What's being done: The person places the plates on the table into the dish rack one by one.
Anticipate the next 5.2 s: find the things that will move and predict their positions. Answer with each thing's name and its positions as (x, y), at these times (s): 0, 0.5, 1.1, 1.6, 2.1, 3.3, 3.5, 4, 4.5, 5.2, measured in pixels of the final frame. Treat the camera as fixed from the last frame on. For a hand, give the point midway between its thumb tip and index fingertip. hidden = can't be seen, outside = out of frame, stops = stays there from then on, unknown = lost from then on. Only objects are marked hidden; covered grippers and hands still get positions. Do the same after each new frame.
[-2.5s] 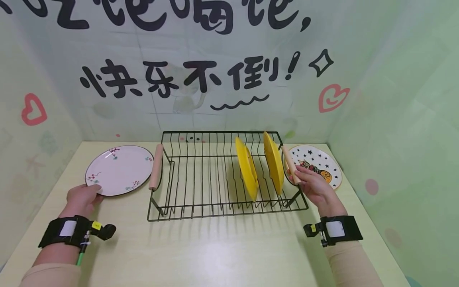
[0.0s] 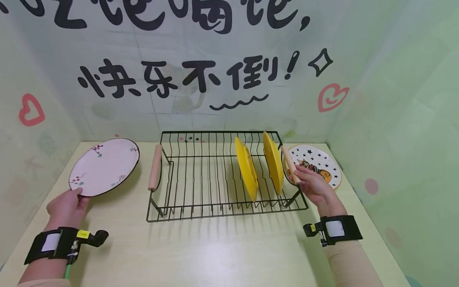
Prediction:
white floral plate with dark rim: (105, 167) (105, 163) (113, 158) (136, 164) (160, 173) (182, 198) (183, 198) (181, 197) (182, 196) (181, 193)
left hand: (86, 185) (85, 178) (91, 170) (106, 169) (127, 168) (151, 175) (151, 176) (150, 175) stops
right hand: (288, 167) (288, 167) (288, 167) (288, 167) (288, 167) (288, 167) (288, 167) (291, 166) (292, 154) (227, 180)

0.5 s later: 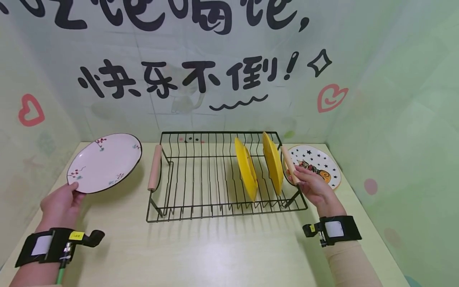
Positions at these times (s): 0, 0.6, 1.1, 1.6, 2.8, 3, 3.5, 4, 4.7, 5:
white floral plate with dark rim: (105, 163) (113, 158) (136, 164) (160, 173) (182, 198) (183, 199) (181, 197) (181, 196) (180, 193) (181, 192)
left hand: (85, 178) (91, 170) (106, 169) (127, 168) (151, 175) (151, 176) (150, 175) stops
right hand: (287, 167) (287, 167) (287, 168) (287, 167) (287, 167) (287, 167) (290, 166) (291, 154) (227, 180) (219, 185)

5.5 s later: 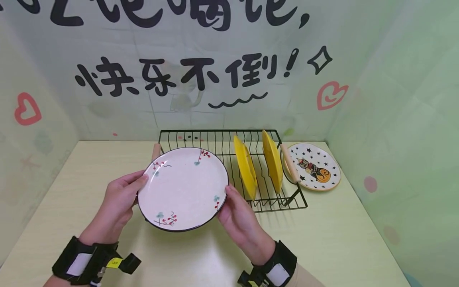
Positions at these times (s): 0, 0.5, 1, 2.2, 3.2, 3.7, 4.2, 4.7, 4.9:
white floral plate with dark rim: (183, 189) (186, 190) (191, 191) (200, 192) (219, 159) (222, 145) (220, 143) (218, 151) (220, 154)
left hand: (148, 172) (151, 173) (157, 176) (152, 166) stops
right hand: (219, 179) (222, 181) (225, 182) (232, 179) (237, 135) (228, 124) (221, 120) (211, 127) (214, 129)

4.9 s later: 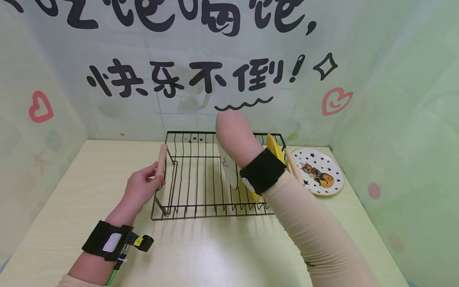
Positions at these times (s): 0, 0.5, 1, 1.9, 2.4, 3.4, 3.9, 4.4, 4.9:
white floral plate with dark rim: (227, 155) (229, 164) (226, 169) hidden hidden (216, 170) stops
right hand: (222, 131) (221, 135) (220, 141) (207, 153) (202, 156) (213, 140) (264, 136) (295, 162) (292, 171)

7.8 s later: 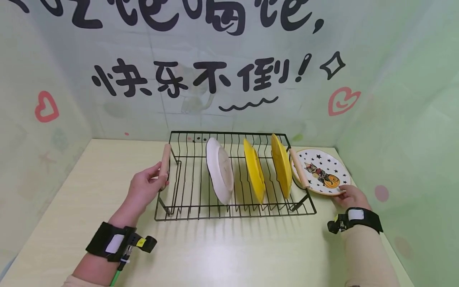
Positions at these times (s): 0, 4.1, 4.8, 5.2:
orange-rimmed plate with cat and stars: (321, 172) (302, 116) (248, 115) (229, 113)
right hand: (333, 186) (336, 91) (266, 81) (237, 79)

